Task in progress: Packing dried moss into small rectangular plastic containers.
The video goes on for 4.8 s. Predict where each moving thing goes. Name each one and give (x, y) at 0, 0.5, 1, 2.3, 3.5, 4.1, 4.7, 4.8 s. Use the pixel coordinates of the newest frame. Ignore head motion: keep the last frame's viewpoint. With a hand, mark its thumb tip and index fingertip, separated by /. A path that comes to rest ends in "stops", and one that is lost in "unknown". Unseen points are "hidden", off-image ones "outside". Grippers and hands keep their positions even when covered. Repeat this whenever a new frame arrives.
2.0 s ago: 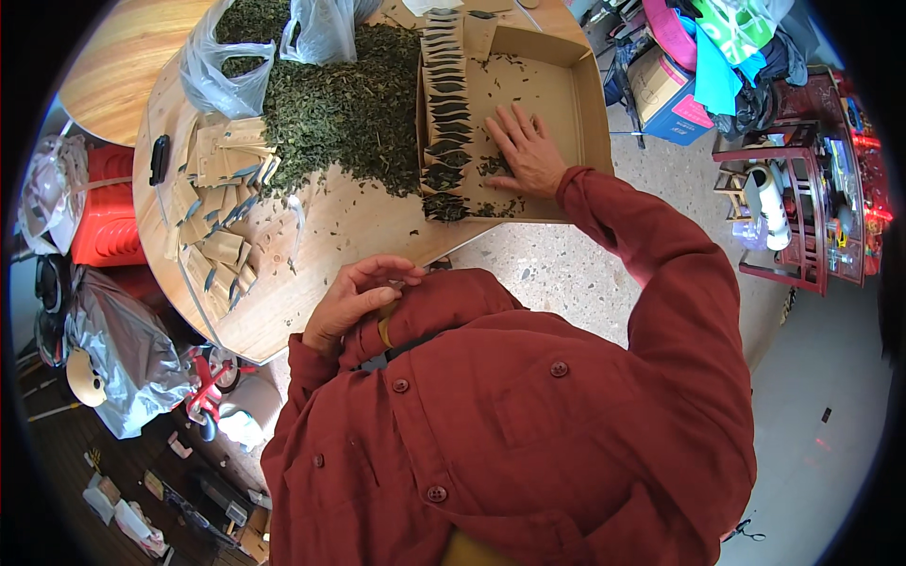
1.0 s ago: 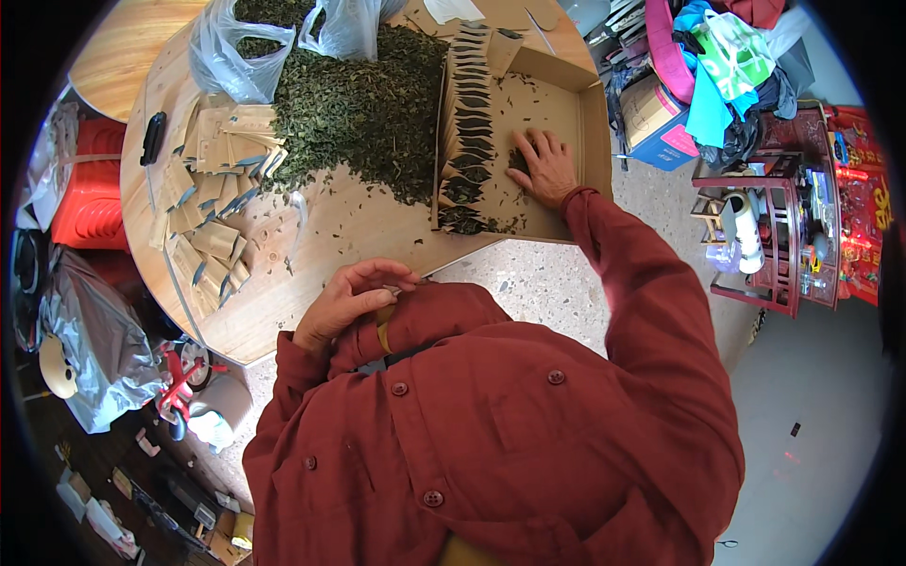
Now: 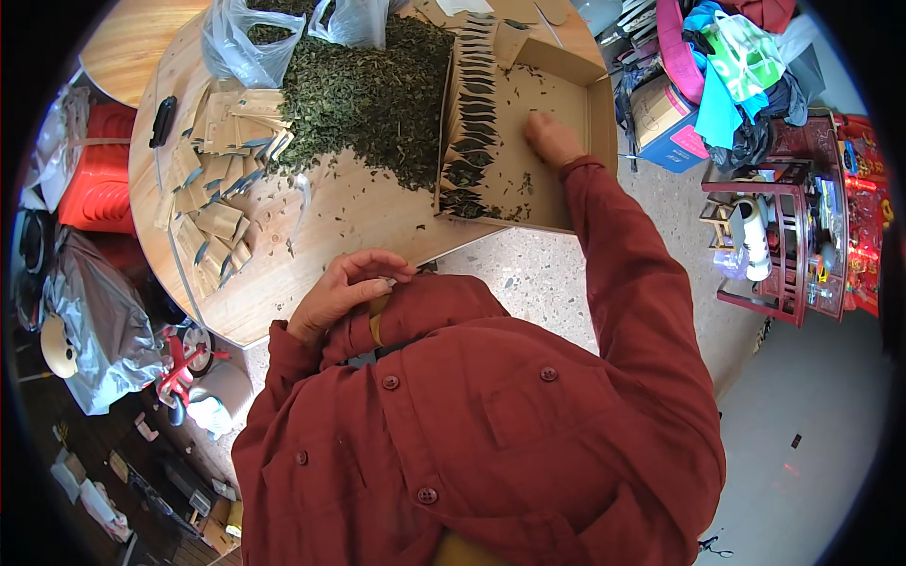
kraft paper pouch: hidden hidden hidden (196, 231) (302, 263) (284, 249) (270, 260) (280, 256)
clear plastic spoon: (303, 190) (303, 190) (303, 190) (303, 190) (303, 190) (303, 190) (310, 187) (339, 175)
left hand: (387, 287)/(402, 266) (379, 290)/(398, 269) (333, 311)/(353, 290) (274, 341)/(291, 315) (298, 284)/(278, 247) (293, 279)/(267, 242) (289, 287)/(270, 248) (295, 285)/(277, 246)
right hand: (524, 125)/(533, 125) outside/(501, 3) (323, 9)/(334, 4) (215, 236)/(203, 232) (302, 262)/(297, 269) (325, 221)/(317, 204) (325, 197)/(325, 193) (343, 188)/(347, 185)

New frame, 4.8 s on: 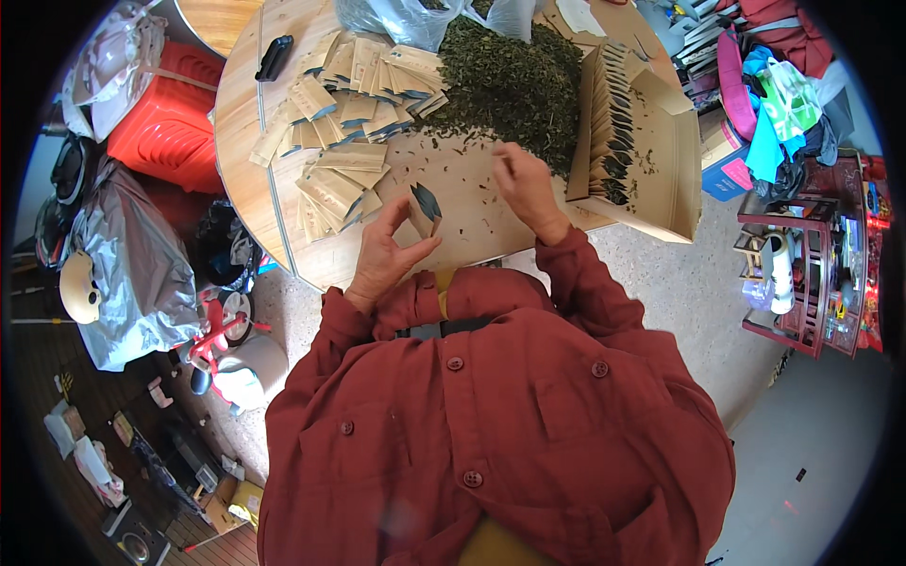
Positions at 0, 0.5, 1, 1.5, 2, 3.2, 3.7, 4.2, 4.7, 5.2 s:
kraft paper pouch: (423, 209) (438, 203) (444, 175) (447, 180) (451, 183) (435, 184) (442, 173) (445, 172) (440, 172) (437, 173)
clear plastic spoon: (495, 146) (531, 139) (525, 144) (489, 171) (476, 178) (503, 129) (488, 154) (469, 151) (526, 147) (506, 127)
left hand: (435, 240)/(420, 199) (445, 235)/(430, 194) (445, 207)/(427, 169) (446, 210)/(433, 170) (444, 213)/(432, 175) (437, 213)/(420, 175) (443, 201)/(426, 164) stops
right hand: (494, 159)/(497, 157) (534, 134)/(528, 139) (559, 147)/(538, 145) (527, 161)/(506, 166) (484, 180)/(481, 171) (525, 122)/(512, 125) (525, 142)/(507, 145) (488, 158)/(487, 149) (531, 144)/(530, 158) (526, 121)/(515, 122)

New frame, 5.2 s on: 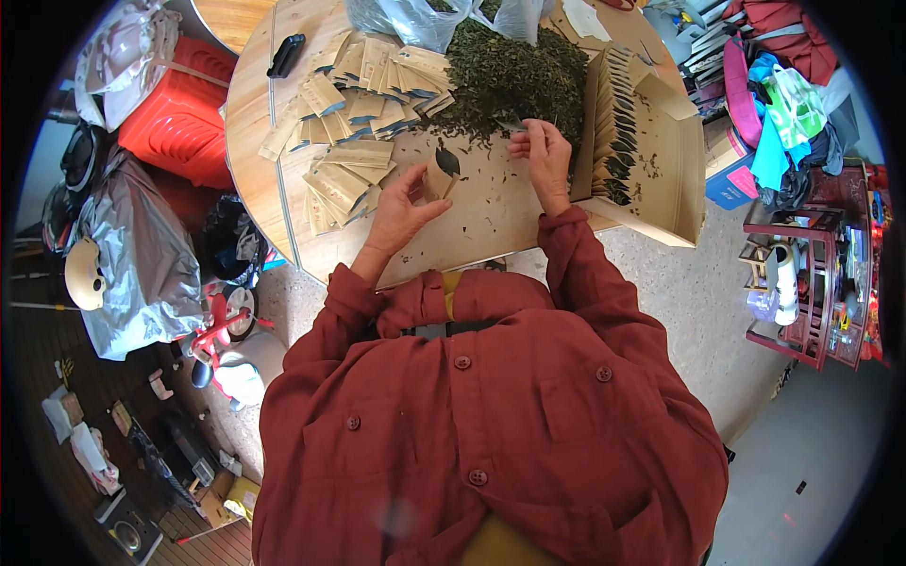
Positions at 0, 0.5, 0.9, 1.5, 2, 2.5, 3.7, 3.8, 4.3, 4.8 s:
kraft paper pouch: (442, 171) (454, 169) (455, 174) (439, 173) (433, 169) (438, 167) (447, 161) (439, 160) (452, 169) (502, 227)
clear plastic spoon: (510, 126) (486, 143) (472, 158) (492, 137) (498, 151) (502, 128) (481, 130) (489, 131) (465, 177) (423, 171)
left hand: (448, 204)/(434, 167) (452, 200)/(441, 162) (455, 204)/(439, 166) (455, 204)/(444, 162) (452, 202)/(444, 164) (451, 200)/(439, 163) (453, 190)/(440, 154) (453, 191)/(442, 152) (465, 208)/(467, 162) (486, 258)/(521, 233)
right hand: (531, 122)/(520, 123) (533, 144)/(516, 144) (485, 171)/(480, 161) (517, 144)/(508, 143) (505, 159)/(495, 165) (517, 121)/(509, 124) (499, 149)/(493, 138) (514, 141)/(505, 135) (484, 199)/(473, 183) (533, 217)/(523, 208)

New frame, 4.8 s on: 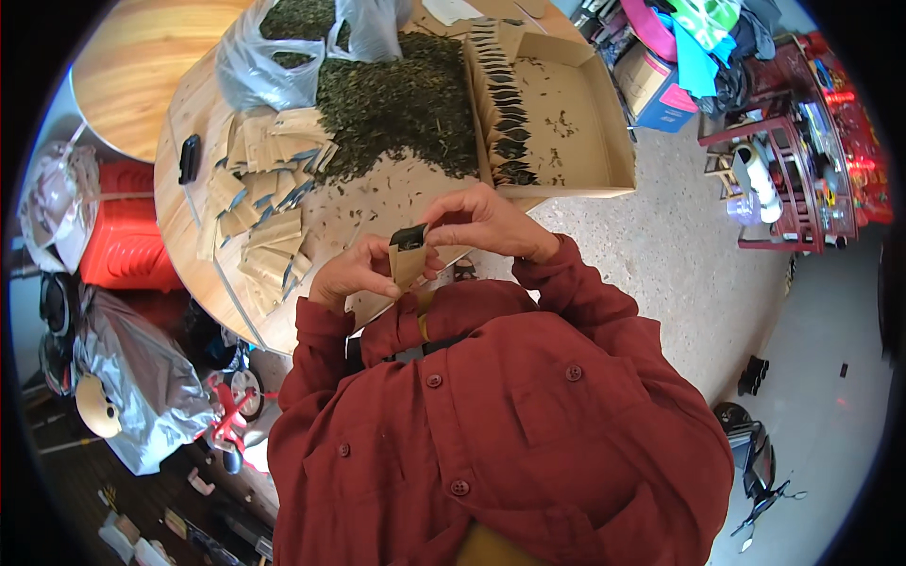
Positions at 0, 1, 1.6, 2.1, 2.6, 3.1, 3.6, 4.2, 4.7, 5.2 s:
kraft paper pouch: (408, 259) (555, 51) (514, 48) (510, 45) (509, 44) (509, 46) (510, 46) stops
left hand: (400, 294)/(434, 254) (410, 224)/(410, 217) (404, 221)/(403, 219) stops
right hand: (433, 238)/(421, 233) (577, 48)/(573, 49) (525, 46)/(525, 49) (521, 42)/(519, 44) (518, 40)/(515, 41) (520, 41)/(517, 42) (521, 45)/(520, 43) (553, 22)/(552, 24) (415, 193)/(401, 185) (300, 271)/(271, 264)

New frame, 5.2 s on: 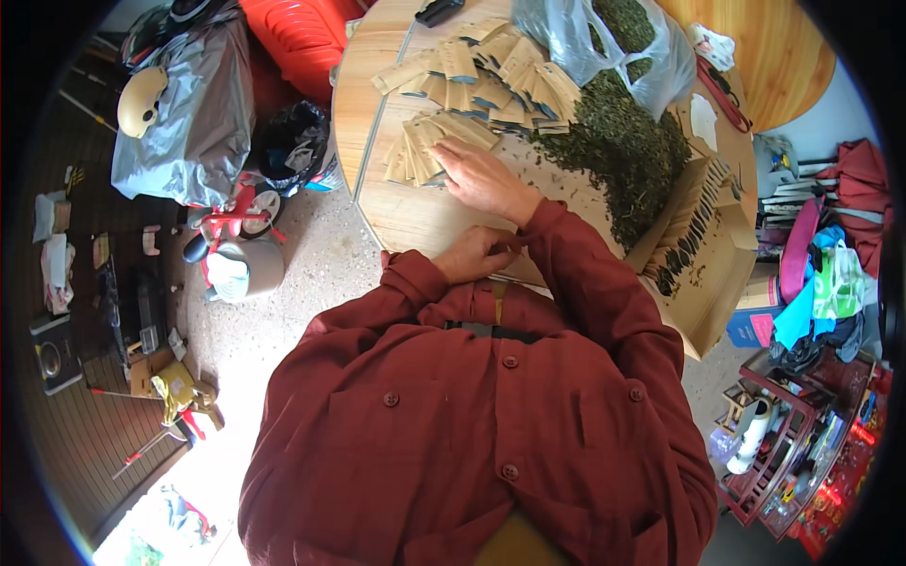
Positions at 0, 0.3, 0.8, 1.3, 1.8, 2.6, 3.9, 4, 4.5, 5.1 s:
kraft paper pouch: (429, 136) (424, 132) (471, 132) (514, 243) (517, 237) (509, 232) (499, 214) (501, 214) (512, 205) (532, 196)
left hand: (511, 257)/(515, 255) (491, 253)/(494, 247) (468, 207)/(461, 176) (489, 254)/(509, 216) (499, 254)/(514, 218) (493, 250)/(500, 212) (496, 240)/(496, 200) (496, 239)/(496, 200) (503, 229)/(505, 191) (518, 220)/(519, 182)
right hand: (450, 178)/(434, 149) (444, 166)/(421, 144) (498, 146)/(494, 143) (516, 242)/(504, 238) (522, 238)/(510, 231) (521, 233)/(503, 224) (591, 189)/(582, 194) (589, 190)/(580, 196) (610, 176)/(600, 170) (614, 210)/(597, 203)

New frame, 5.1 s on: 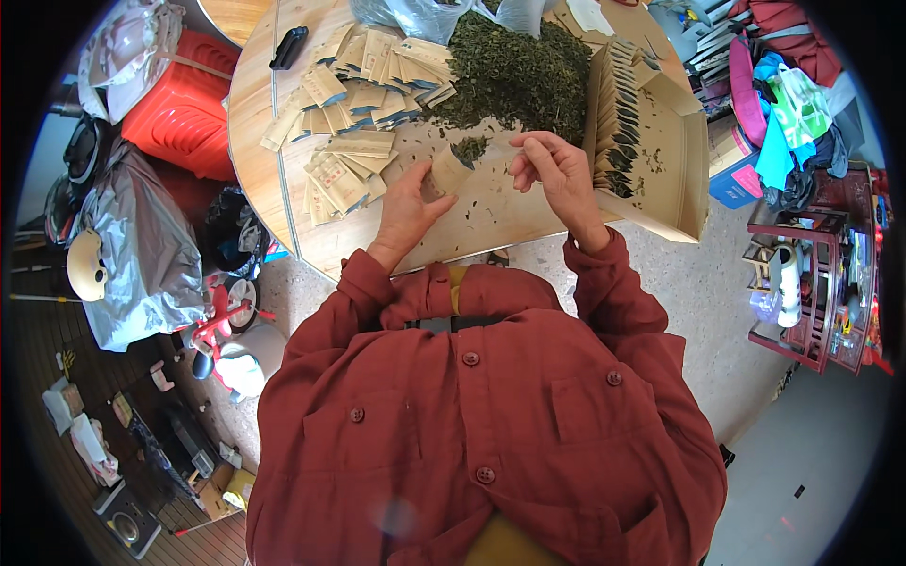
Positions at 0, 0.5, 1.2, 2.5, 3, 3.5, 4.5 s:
clear plastic spoon: (484, 144) (470, 164) (475, 140) (475, 146) (498, 135) (511, 118) (475, 144)
right hand: (529, 142)/(511, 144) (482, 172)/(473, 156) (480, 137)/(474, 149) (501, 155)/(492, 145) (515, 140)/(512, 143) (517, 113)/(513, 123) (497, 149)/(489, 139)

